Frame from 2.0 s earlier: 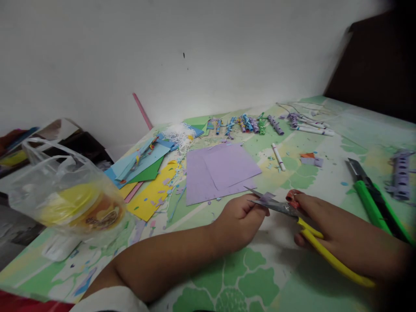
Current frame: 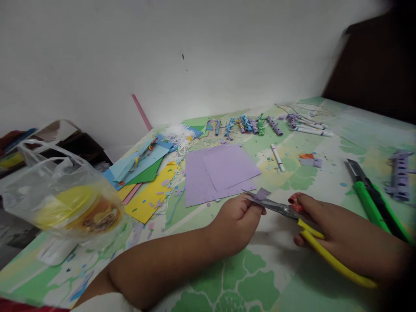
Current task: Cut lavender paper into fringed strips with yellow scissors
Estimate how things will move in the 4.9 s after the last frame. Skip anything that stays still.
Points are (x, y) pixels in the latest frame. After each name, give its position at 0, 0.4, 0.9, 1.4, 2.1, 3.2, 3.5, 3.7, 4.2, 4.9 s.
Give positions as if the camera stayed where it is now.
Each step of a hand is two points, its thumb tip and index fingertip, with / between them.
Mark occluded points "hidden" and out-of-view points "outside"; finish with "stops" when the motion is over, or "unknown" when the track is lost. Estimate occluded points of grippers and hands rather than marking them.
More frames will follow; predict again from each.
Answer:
lavender paper strip: (261, 195) (262, 194) (257, 188) (264, 193) (263, 191) (262, 191) (263, 190) (262, 189) (257, 183) (260, 187)
left hand: (258, 206)/(264, 217) (256, 205)/(262, 213) (253, 202)/(259, 210) (258, 207)/(263, 218) (262, 201)/(265, 213) (257, 205)/(265, 213) (259, 204)/(264, 213) (258, 203)/(262, 209) (255, 193)/(256, 205) (258, 195)/(257, 208)
right hand: (292, 232)/(288, 213) (291, 228)/(292, 213) (292, 230)/(286, 211) (293, 236)/(286, 222) (292, 233)/(289, 217) (291, 233)/(287, 215) (289, 234)/(289, 219) (291, 231)/(292, 217) (291, 229)/(289, 213) (293, 233)/(290, 220)

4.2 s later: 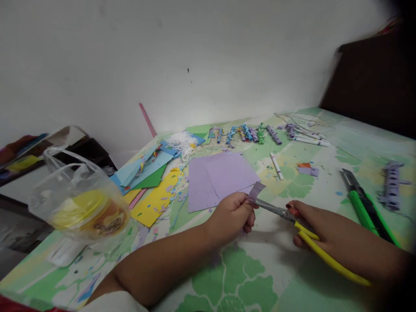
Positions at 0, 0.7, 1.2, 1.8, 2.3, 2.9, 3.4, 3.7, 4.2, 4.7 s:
lavender paper strip: (255, 191) (258, 195) (262, 195) (264, 195) (264, 193) (267, 195) (269, 198) (267, 200) (251, 203) (262, 193)
left hand: (254, 200)/(255, 211) (257, 202)/(256, 214) (256, 210)/(259, 218) (257, 208)/(258, 217) (255, 206)/(256, 214) (257, 208)/(260, 216) (259, 209)/(260, 217) (257, 207)/(259, 217) (254, 198)/(252, 208) (265, 201)/(260, 213)
right hand: (289, 235)/(287, 220) (291, 239)/(288, 226) (292, 240)/(286, 226) (292, 240)/(290, 232) (290, 237)/(292, 228) (289, 241)/(286, 227) (291, 244)/(287, 227) (289, 242)/(290, 230) (291, 240)/(286, 224) (290, 240)/(286, 221)

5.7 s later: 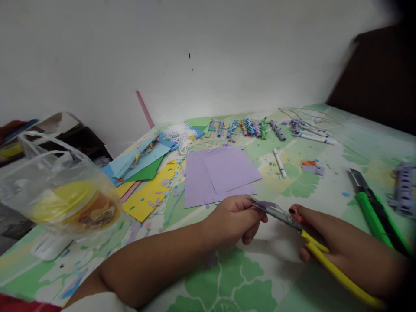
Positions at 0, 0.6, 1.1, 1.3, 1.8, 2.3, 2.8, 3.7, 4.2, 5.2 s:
yellow-handled scissors: (302, 231) (307, 228) (304, 225) (303, 226) (303, 226) (303, 224) (305, 234) (308, 237) stops
lavender paper strip: (270, 206) (267, 193) (261, 189) (263, 197) (263, 199) (259, 184) (271, 194) (279, 205) (275, 201) (286, 222)
left hand: (263, 212)/(264, 222) (264, 204)/(265, 214) (272, 201)/(263, 214) (270, 203)/(262, 214) (266, 207)/(263, 214) (267, 207)/(264, 216) (260, 213)/(257, 225) (264, 218)/(256, 229) (265, 212)/(260, 224) (267, 222)/(263, 230)
right hand: (294, 248)/(289, 232) (295, 241)/(289, 224) (294, 239)/(289, 217) (293, 240)/(289, 218) (292, 240)/(293, 227) (293, 236)/(293, 226) (298, 250)/(301, 247) (300, 258)/(288, 234) unknown

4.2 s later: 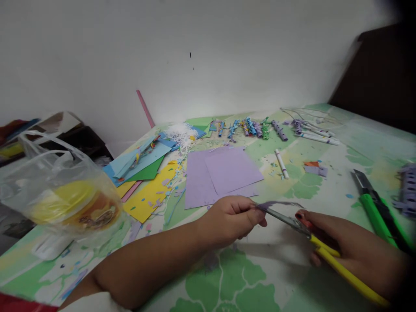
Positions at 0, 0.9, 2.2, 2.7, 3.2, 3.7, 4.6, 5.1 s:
yellow-handled scissors: (311, 240) (312, 241) hidden (308, 236) (307, 237) (308, 236) (312, 237) (312, 224)
lavender paper strip: (278, 203) (290, 222) (271, 207) (271, 204) (288, 214) (289, 218) (289, 237) (255, 201)
left hand: (267, 214)/(262, 226) (270, 224)/(266, 232) (266, 220)/(266, 226) (269, 215)/(256, 226) (270, 222)/(263, 227) (263, 221)/(267, 224) (262, 227)/(266, 224) (244, 201)/(243, 203)

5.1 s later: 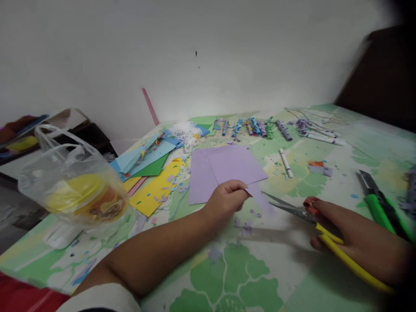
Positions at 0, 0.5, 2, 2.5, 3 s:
yellow-handled scissors: (317, 223) (339, 207) (329, 148) (300, 152) (284, 166)
lavender paper strip: (259, 199) (269, 219) (298, 173) stops
left hand: (249, 197)/(248, 199) (259, 210)/(263, 205) (232, 178)/(224, 160) (228, 161)/(223, 158) (243, 155)/(240, 152)
right hand: (304, 234)/(301, 216) (309, 214)/(296, 219) (320, 154)/(332, 152) (277, 158)/(273, 160) (266, 165)/(259, 167)

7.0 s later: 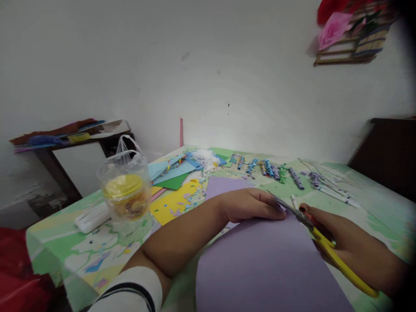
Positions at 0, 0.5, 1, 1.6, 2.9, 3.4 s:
yellow-handled scissors: (313, 229) hidden hidden (323, 212) hidden hidden
lavender paper sheet: (266, 264) (272, 250) (277, 199) (270, 208) (286, 228) (282, 230)
left hand: (294, 221)/(293, 223) (269, 196)/(275, 203) (255, 170)/(258, 167) (261, 181)/(264, 174) (267, 192)/(274, 195) (271, 189)/(266, 185)

